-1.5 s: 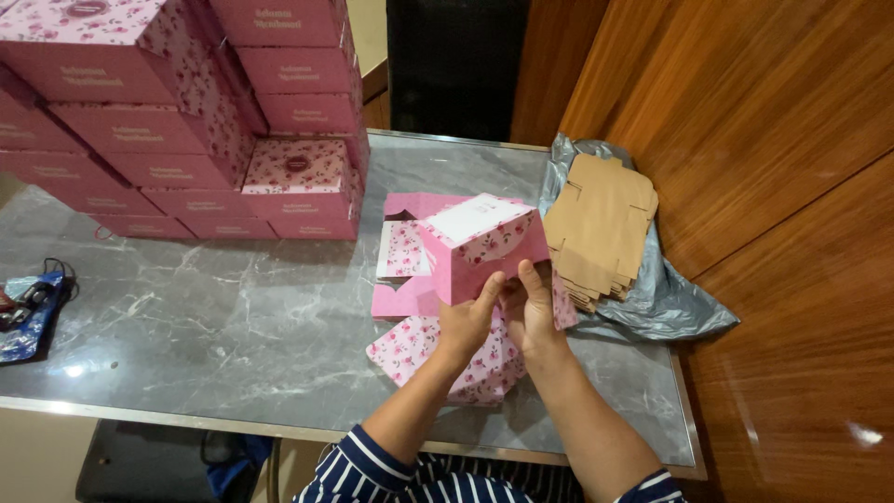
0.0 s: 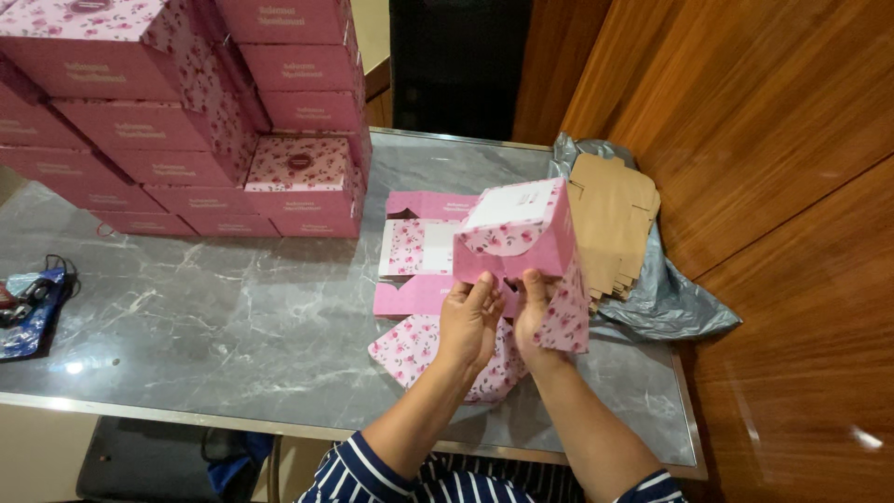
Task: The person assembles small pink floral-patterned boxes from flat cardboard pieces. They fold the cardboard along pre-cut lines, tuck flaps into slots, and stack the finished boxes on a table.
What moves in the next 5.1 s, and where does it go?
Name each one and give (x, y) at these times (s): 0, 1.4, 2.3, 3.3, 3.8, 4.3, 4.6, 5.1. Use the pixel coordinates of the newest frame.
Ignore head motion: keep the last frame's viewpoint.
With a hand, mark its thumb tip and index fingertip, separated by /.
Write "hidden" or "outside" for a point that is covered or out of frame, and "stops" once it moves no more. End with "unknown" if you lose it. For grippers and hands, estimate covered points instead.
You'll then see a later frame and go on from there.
pink floral box: (520, 249) (508, 257) (474, 334) (480, 334) (486, 337) (508, 340) (506, 338) (482, 328)
left hand: (485, 276)/(487, 275) (426, 326)/(435, 336) (441, 343)/(412, 285) (434, 329)/(437, 309) (436, 336)/(444, 312) (477, 371)/(468, 310) (479, 375)/(448, 297) (458, 375)/(415, 277)
right hand: (533, 272)/(529, 264) (514, 306)/(521, 272) (568, 355)/(559, 326) (517, 359)/(554, 311) (522, 363)/(561, 311) (552, 372)/(595, 319) (553, 374)/(595, 322) (530, 379)/(562, 351)

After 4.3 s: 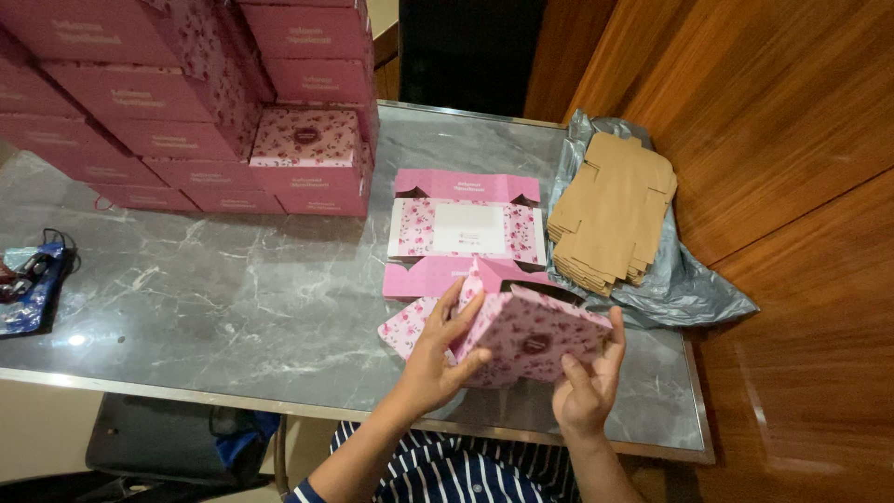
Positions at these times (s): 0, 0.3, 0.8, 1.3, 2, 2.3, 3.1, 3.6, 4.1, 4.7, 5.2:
pink floral box: (528, 330) (525, 328) (502, 318) (485, 305) (482, 314) (460, 294) (336, 130) (290, 126) (284, 116) stops
left hand: (493, 359)/(484, 297) (494, 363)/(463, 283) (473, 363)/(427, 261) (449, 345)/(406, 255) (438, 306)/(437, 257) (410, 255)/(423, 231) (301, 215)/(284, 191) (306, 213)/(269, 179) (308, 214)/(273, 182) (359, 244)/(362, 230) (354, 241)/(355, 230)
right hand: (567, 360)/(613, 307) (568, 362)/(613, 309) (547, 368)/(584, 342) (537, 369)/(599, 324) (529, 330)/(538, 282) (497, 336)/(522, 276) (398, 131)/(393, 130) (354, 122)/(359, 127) (399, 167)/(396, 145) (459, 401)/(439, 360) (466, 384)/(456, 363)

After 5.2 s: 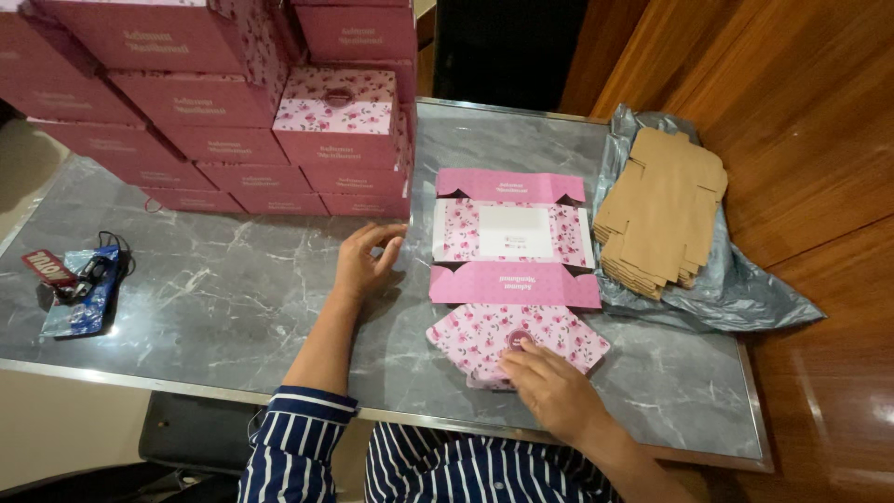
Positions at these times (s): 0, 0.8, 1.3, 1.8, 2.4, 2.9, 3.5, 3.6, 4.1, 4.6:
pink floral box blank with tan inside: (514, 279) (663, 220) (534, 257) (526, 250) (529, 247) (525, 253) (530, 254) (530, 255) (529, 259) (519, 260)
left hand: (399, 240)/(401, 229) (404, 242)/(405, 232) (454, 278)/(458, 261) (513, 358)/(518, 336) (510, 343)/(516, 322) (458, 324)/(424, 283) (541, 414)/(547, 326) (541, 399)/(543, 317) (477, 309)/(426, 263) (520, 336)/(503, 265)
right hand: (516, 384)/(505, 363) (725, 286)/(747, 275) (570, 352)/(562, 331) (575, 395)/(574, 376) (502, 408)/(517, 343) (593, 361)/(634, 321) (530, 379)/(545, 331) (532, 378)/(543, 330) (577, 328)/(630, 276) (536, 330)/(565, 268)

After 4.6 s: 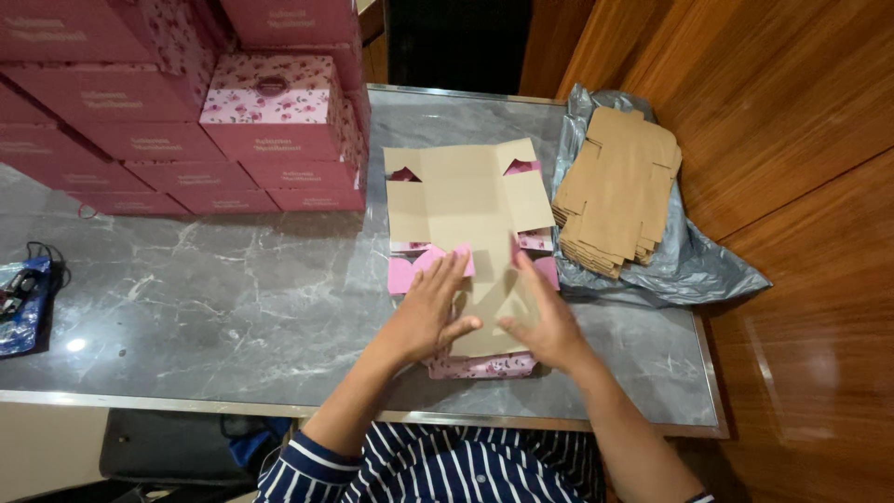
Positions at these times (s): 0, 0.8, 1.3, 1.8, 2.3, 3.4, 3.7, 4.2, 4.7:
pink floral box blank with tan inside: (471, 249) (473, 271) (475, 272) (475, 272) (483, 274) (484, 272) (488, 273) (490, 284) (521, 288)
left hand: (482, 325)/(461, 254) (486, 365)/(470, 294) (379, 232)/(349, 201) (412, 208)/(398, 184) (443, 241)/(418, 190) (446, 242)/(435, 185) (453, 238)/(409, 178) (426, 227)/(381, 174) (415, 239)/(437, 213)
right hand: (497, 317)/(524, 253) (598, 262)/(593, 237) (570, 226)/(575, 206) (498, 249)/(487, 225) (502, 214)/(504, 213) (499, 155)/(509, 120) (470, 201)/(457, 152) (480, 187)/(472, 172) (485, 207)/(477, 200)

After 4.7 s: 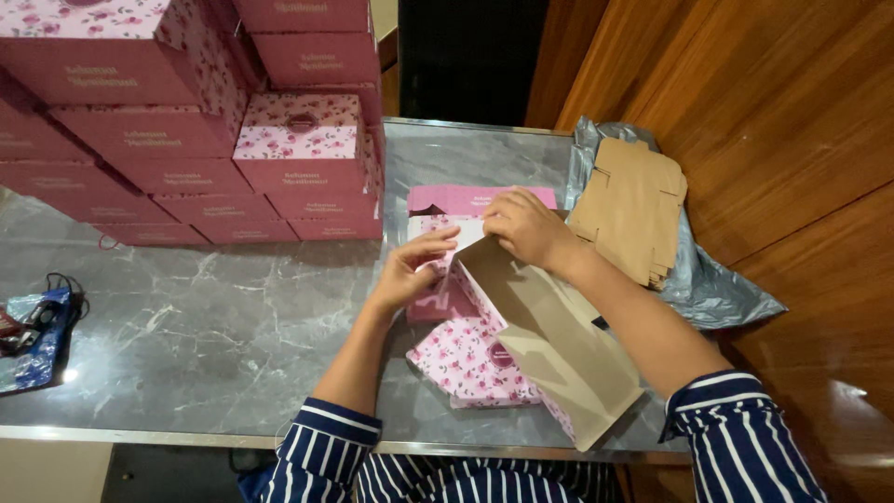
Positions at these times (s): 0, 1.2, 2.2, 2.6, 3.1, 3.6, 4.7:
pink floral box blank with tan inside: (538, 319) (522, 248) (527, 282) (528, 259) (535, 281) (577, 271) (587, 263)
left hand: (432, 270)/(454, 245) (484, 292)/(477, 288) (542, 294)/(559, 307) (549, 300)/(570, 310) (582, 328)/(582, 318) (549, 346)/(551, 329) (558, 338)/(573, 272)
right hand: (500, 239)/(493, 232) (539, 350)/(550, 327) (572, 381)/(583, 359) (582, 371)/(591, 344) (566, 374)/(587, 339) (610, 298)/(635, 258) (590, 312)/(597, 301)

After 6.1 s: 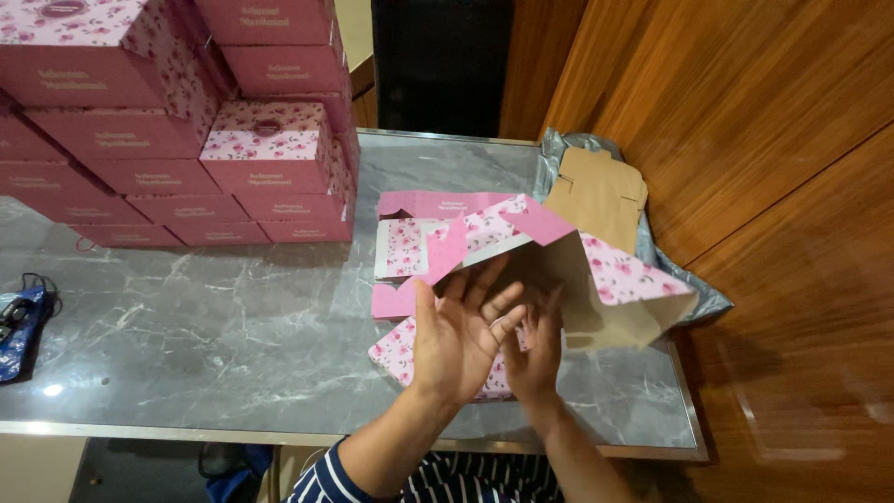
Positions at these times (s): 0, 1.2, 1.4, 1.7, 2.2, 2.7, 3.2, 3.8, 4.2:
pink floral box blank with tan inside: (545, 265) (505, 279) (499, 274) (493, 265) (494, 278) (482, 281) (482, 282) (492, 277) (546, 275)
left hand: (416, 277)/(483, 252) (482, 312)/(492, 320) (470, 316)/(479, 325) (466, 315)/(475, 322) (470, 314)/(466, 301) (466, 306)/(468, 302) (467, 305)/(467, 301) (486, 315)/(486, 312) (477, 345)/(490, 355)
right hand: (503, 326)/(558, 285) (542, 281)/(531, 264) (538, 285)/(532, 252) (518, 298)/(522, 266) (509, 302)/(518, 278) (492, 319)/(498, 293) (510, 304)/(514, 281) (509, 303)/(507, 287) (504, 296)/(516, 261)

